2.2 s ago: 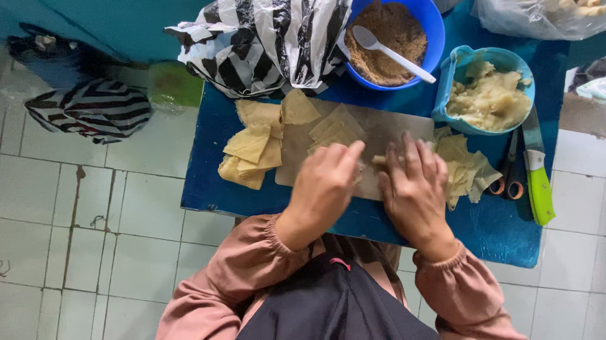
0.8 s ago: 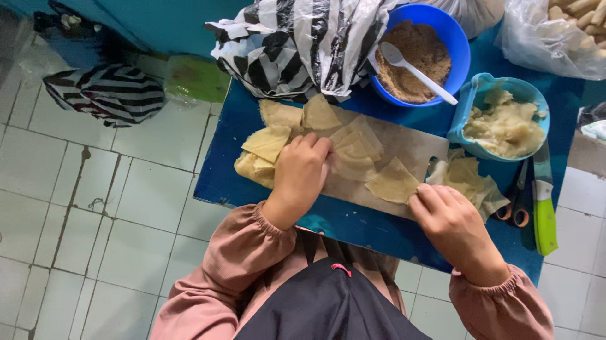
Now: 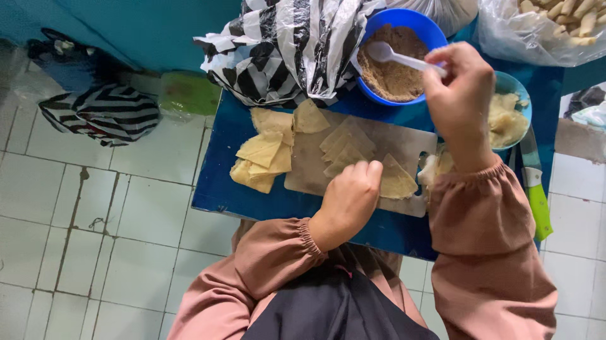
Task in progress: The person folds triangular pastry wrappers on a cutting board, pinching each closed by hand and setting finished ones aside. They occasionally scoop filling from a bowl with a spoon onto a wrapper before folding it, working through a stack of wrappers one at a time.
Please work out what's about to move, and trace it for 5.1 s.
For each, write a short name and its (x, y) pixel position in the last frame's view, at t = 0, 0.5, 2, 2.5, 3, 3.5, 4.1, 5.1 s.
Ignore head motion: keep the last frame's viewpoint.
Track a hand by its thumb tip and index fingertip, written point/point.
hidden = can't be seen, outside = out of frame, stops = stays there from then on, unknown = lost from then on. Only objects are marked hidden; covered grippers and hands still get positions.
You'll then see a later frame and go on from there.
white plastic spoon: (405, 60) (425, 47) (430, 204) (454, 181) (421, 43) (418, 57) stops
left hand: (371, 183)/(371, 178) (368, 191)/(376, 180) (380, 188)/(386, 174) (384, 190)/(390, 174) (379, 190)/(383, 178) (384, 194)/(379, 184) (374, 192)/(385, 180) (368, 182)/(370, 177)
right hand: (430, 65)/(430, 64) (457, 37)/(439, 38) (452, 215)/(443, 207) (489, 194)/(471, 187) (439, 42)/(483, 12) (408, 187)/(419, 186) (409, 196)/(403, 181) (394, 186)/(398, 184)

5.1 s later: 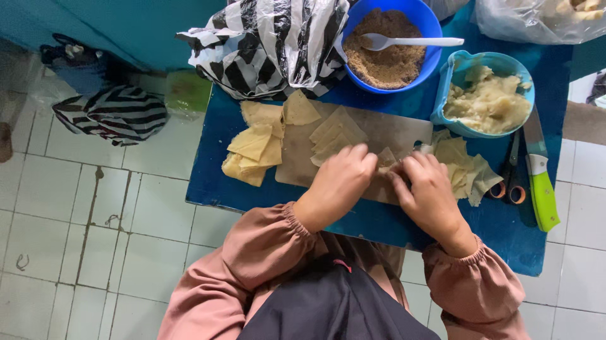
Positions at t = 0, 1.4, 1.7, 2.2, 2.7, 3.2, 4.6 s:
white plastic spoon: (411, 42) (411, 42) (411, 42) (411, 42) (411, 42) (411, 42) (436, 61)
triangular pastry wrapper: (386, 161) (387, 177) (389, 177) (387, 165) hidden hidden hidden
triangular pastry wrapper: hidden hidden hidden hidden (347, 158) (365, 165) (381, 170)
left hand: (365, 173)/(366, 168) (380, 189)/(378, 173) (376, 179)/(385, 163) (347, 154)/(356, 128) (325, 139)/(321, 135) (328, 138)/(320, 136) (362, 174)/(360, 160)
right hand: (392, 177)/(396, 174) (387, 191)/(392, 175) (392, 191)/(394, 173) (391, 173)/(396, 152) (523, 33)/(527, 7) (390, 189)/(381, 174) (485, 56)/(468, 60)

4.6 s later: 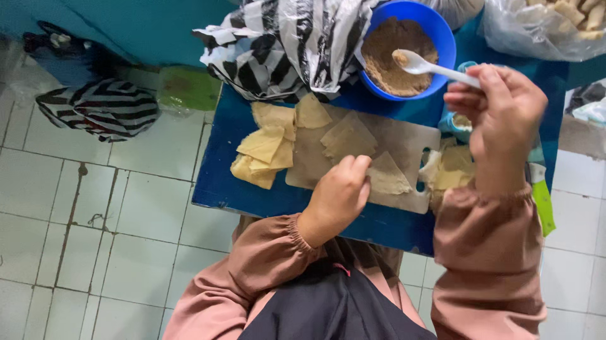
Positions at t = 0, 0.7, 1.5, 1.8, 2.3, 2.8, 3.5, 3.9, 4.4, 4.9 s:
white plastic spoon: (443, 72) (405, 201) (417, 61) stops
left hand: (368, 180)/(367, 165) (366, 182)/(370, 162) (380, 189)/(374, 179) (377, 191)/(374, 181) (376, 193)/(377, 182) (370, 195)/(374, 186) (358, 192)/(366, 181) (368, 214)/(369, 179) (361, 198)/(373, 188) (375, 186)/(366, 180)
right hand: (490, 70)/(474, 73) (428, 227)/(426, 219) (406, 187)/(418, 187) (406, 192)/(410, 186) (395, 203)/(391, 188) (390, 195)/(395, 185) (381, 203)/(392, 187) (382, 204)/(389, 187) (387, 198)/(387, 187) (384, 183)/(389, 181)

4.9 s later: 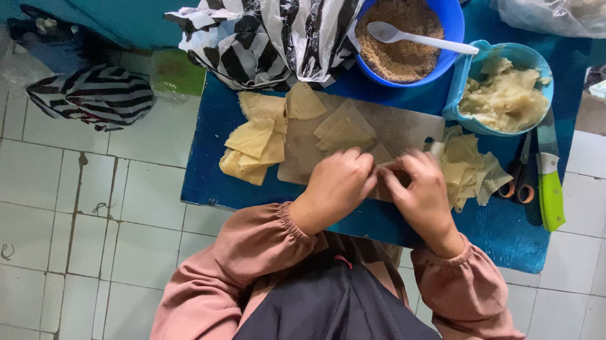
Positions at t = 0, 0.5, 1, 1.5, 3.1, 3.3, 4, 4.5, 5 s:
white plastic spoon: (421, 40) (421, 40) (421, 40) (421, 40) (421, 40) (421, 40) (421, 40) (421, 31) (421, 21)
left hand: (375, 176)/(365, 170) (361, 174)/(363, 171) (373, 165)/(370, 155) (367, 172)/(375, 165) (323, 129)/(327, 106) (327, 117)/(324, 110) (327, 114)/(324, 113) (371, 156)/(363, 152) (367, 159)/(371, 141)
right hand: (385, 173)/(390, 170) (387, 179)/(387, 169) (391, 169)/(390, 163) (387, 178)/(389, 170) (507, 78)/(514, 66) (583, 16)/outside (398, 187)/(387, 164) (462, 25)/(479, 14) outside/(422, 12)

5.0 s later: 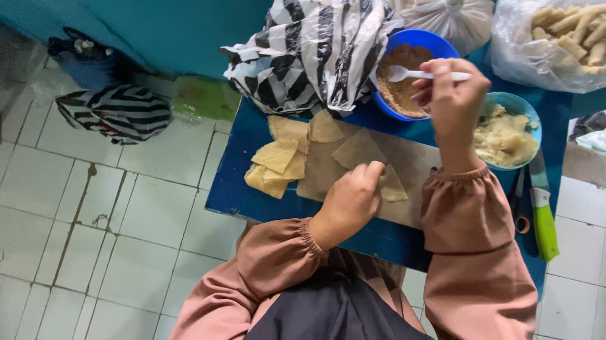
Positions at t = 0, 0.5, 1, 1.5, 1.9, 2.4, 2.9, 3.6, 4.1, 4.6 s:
white plastic spoon: (427, 75) (457, 167) (394, 212) (433, 57) (411, 47) stops
left hand: (375, 187)/(380, 171) (368, 189)/(370, 171) (367, 192)/(373, 168) (374, 191)/(378, 178) (377, 197)/(377, 192) (375, 193)/(381, 180) (376, 193)/(386, 177) (368, 200)/(376, 193) (375, 182)/(373, 177) (365, 196)/(370, 190)
right hand: (442, 59)/(427, 67) (488, 163)/(467, 164) (399, 239)/(395, 227) (458, 70)/(462, 64) (399, 201)/(407, 200) (390, 195)/(394, 189) (402, 203)/(396, 189) (390, 200)/(392, 194) (388, 192)/(391, 189) (381, 199)/(388, 192)

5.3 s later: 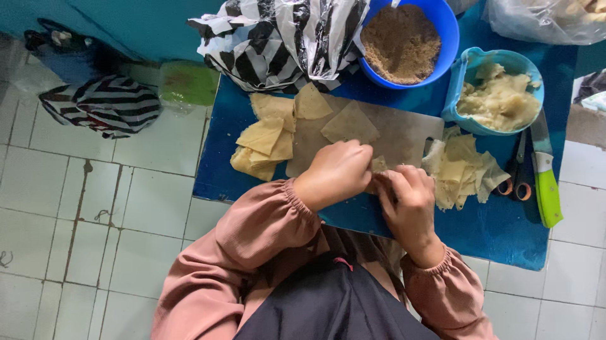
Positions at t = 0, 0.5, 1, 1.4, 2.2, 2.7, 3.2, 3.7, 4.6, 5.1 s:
white plastic spoon: (396, 3) (396, 3) (396, 3) (396, 3) (396, 3) (396, 3) (447, 4) (490, 6) (420, 54) (420, 54)
triangular pastry wrapper: (378, 170) (377, 177) (378, 170) (428, 113) hidden hidden hidden hidden hidden hidden
triangular pastry wrapper: (350, 125) (350, 125) (350, 125) (350, 125) (359, 125) (374, 146) (380, 143) (361, 146) (359, 156) (358, 154)
left hand: (368, 168)/(366, 163) (362, 189)/(370, 177) (354, 180)/(365, 150) (332, 137)/(334, 122) (351, 137)/(351, 112) (365, 157)/(363, 141) (367, 153)/(368, 144) (393, 186)/(402, 162) (342, 162)/(339, 147) (344, 161)/(340, 140)
right hand: (378, 183)/(381, 175) (379, 190)/(383, 182) (380, 189)/(382, 165) (446, 118)/(452, 110) (385, 160)/(380, 147) (423, 40)/(411, 24) outside (516, 28)/(507, 21) (513, 123)/(515, 113) (471, 137)/(478, 128)

